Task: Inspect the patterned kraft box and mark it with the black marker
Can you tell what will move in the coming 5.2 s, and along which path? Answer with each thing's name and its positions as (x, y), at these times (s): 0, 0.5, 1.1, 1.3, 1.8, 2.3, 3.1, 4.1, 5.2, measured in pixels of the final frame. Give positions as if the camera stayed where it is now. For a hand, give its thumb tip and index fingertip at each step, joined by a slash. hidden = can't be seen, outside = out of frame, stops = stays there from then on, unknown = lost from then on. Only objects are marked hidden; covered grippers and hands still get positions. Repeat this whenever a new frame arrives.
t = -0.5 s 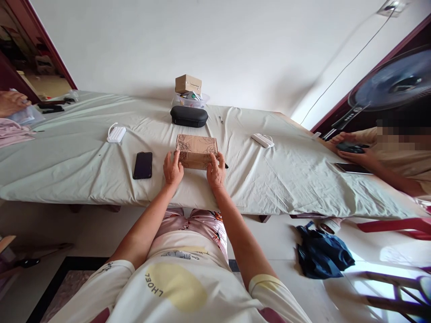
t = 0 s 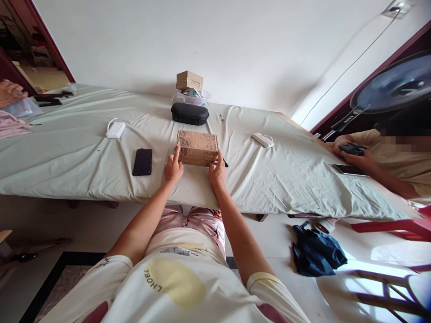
patterned kraft cardboard box: (197, 148) (197, 149) (197, 149) (196, 148) (196, 145) (197, 153) (197, 150) (195, 148) (187, 144)
left hand: (179, 163)/(178, 147) (185, 161)/(171, 146) (188, 161)/(174, 145) (185, 157)/(170, 145) (181, 156)/(173, 152) (175, 154)/(173, 156) (191, 166)/(171, 147) (178, 159)/(169, 150) (182, 158)/(180, 152)

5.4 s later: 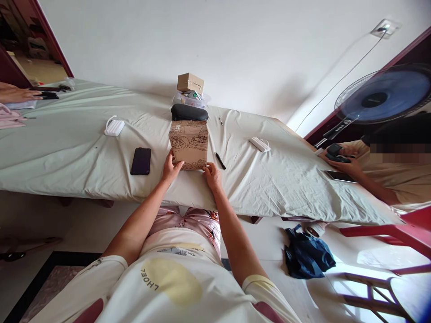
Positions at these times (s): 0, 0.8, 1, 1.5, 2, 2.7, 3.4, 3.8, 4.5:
left hand: (182, 160)/(176, 149) (181, 159)/(177, 151) (181, 159)/(178, 152) (181, 167)/(178, 153) (190, 167)/(180, 152) (186, 167)/(180, 151) (184, 162)/(182, 149) (184, 162)/(185, 151) (184, 161)/(187, 151)
right hand: (203, 166)/(204, 165) (205, 166)/(207, 161) (204, 168)/(205, 163) (204, 169)/(205, 163) (198, 169)/(207, 158) (206, 168)/(214, 155) (206, 165)/(210, 156) (202, 166)/(203, 167) (200, 168)/(207, 153)

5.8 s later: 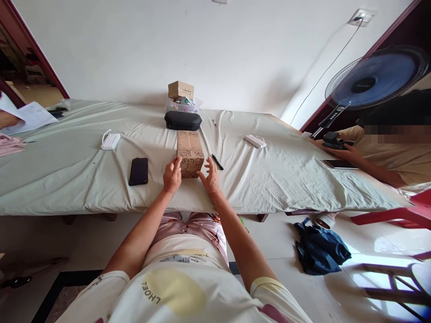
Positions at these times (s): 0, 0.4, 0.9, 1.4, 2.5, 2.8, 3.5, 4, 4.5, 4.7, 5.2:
patterned kraft cardboard box: (190, 153) (195, 155) (199, 154) (194, 153) stops
left hand: (179, 169)/(181, 159) (185, 171)/(184, 160) (186, 171)/(181, 162) (183, 169)/(175, 158) (183, 169)/(174, 157) (186, 172)/(187, 161) (183, 173)/(188, 161) (179, 173)/(178, 168) (179, 176)/(178, 174) stops
right hand: (197, 172)/(203, 160) (204, 167)/(207, 159) (213, 165)/(217, 161) (208, 166)/(211, 163) (203, 169)/(211, 157) (189, 175)/(188, 163) (204, 170)/(204, 158) stops

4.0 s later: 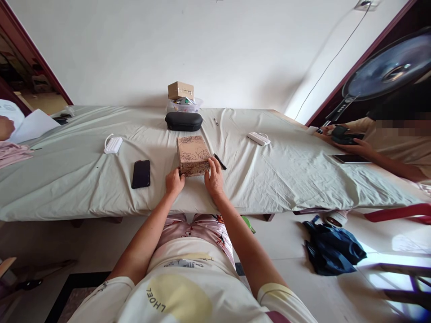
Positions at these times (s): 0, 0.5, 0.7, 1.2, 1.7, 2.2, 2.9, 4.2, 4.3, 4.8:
left hand: (181, 174)/(180, 169) (181, 177)/(180, 175) (180, 177)/(180, 176) (178, 174)/(181, 175) (182, 172)/(177, 159) (182, 174)/(179, 163) (182, 175)/(182, 167) (181, 171)/(182, 172) stops
right hand: (208, 171)/(207, 158) (208, 171)/(207, 158) (208, 171)/(207, 159) (209, 171)/(210, 158) (204, 172)/(203, 169) (202, 176)/(200, 172) (209, 168)/(209, 161) (183, 165)/(179, 155) (185, 164)/(181, 154) (198, 161)/(194, 152)

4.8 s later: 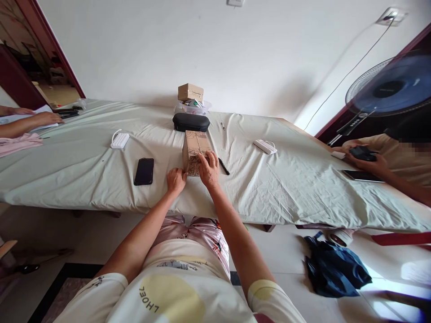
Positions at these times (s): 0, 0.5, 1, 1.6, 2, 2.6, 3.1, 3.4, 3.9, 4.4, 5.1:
left hand: (185, 174)/(184, 174) (188, 176)/(184, 169) (181, 173)/(181, 173) (178, 172)/(178, 172) (178, 169)/(175, 163) (181, 169)/(177, 163) (187, 172)/(181, 167) (191, 174)/(174, 160) (195, 178)/(175, 157) (195, 180)/(178, 158) (187, 176)/(178, 158)
right hand: (202, 164)/(198, 154) (213, 166)/(213, 161) (208, 168)/(210, 169) (206, 175)/(208, 176) (201, 177)/(205, 179) (206, 172)/(207, 168) (201, 175)/(204, 173) (197, 179)/(200, 177) (192, 182)/(194, 181) (192, 183)/(192, 182) (214, 170)/(219, 168)

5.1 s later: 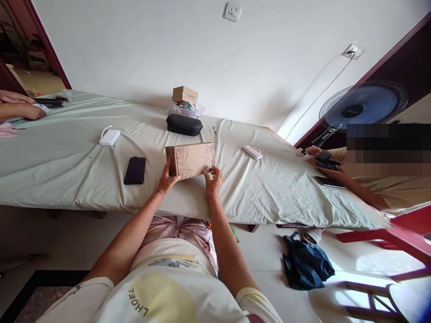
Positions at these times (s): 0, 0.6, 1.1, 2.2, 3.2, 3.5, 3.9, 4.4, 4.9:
left hand: (179, 175)/(171, 157) (165, 166)/(173, 161) (173, 167)/(172, 168) (168, 171)/(170, 166) (182, 176)/(163, 158) (179, 177)/(163, 160) (172, 177)/(160, 159) (178, 171)/(172, 159) (185, 176)/(183, 165)
right hand: (205, 170)/(211, 169) (215, 170)/(213, 166) (209, 170)/(211, 167) (202, 178)/(205, 168) (190, 177)/(213, 163) (193, 179)/(210, 165) (194, 178)/(200, 166) (187, 182)/(184, 177) (183, 182)/(180, 171)

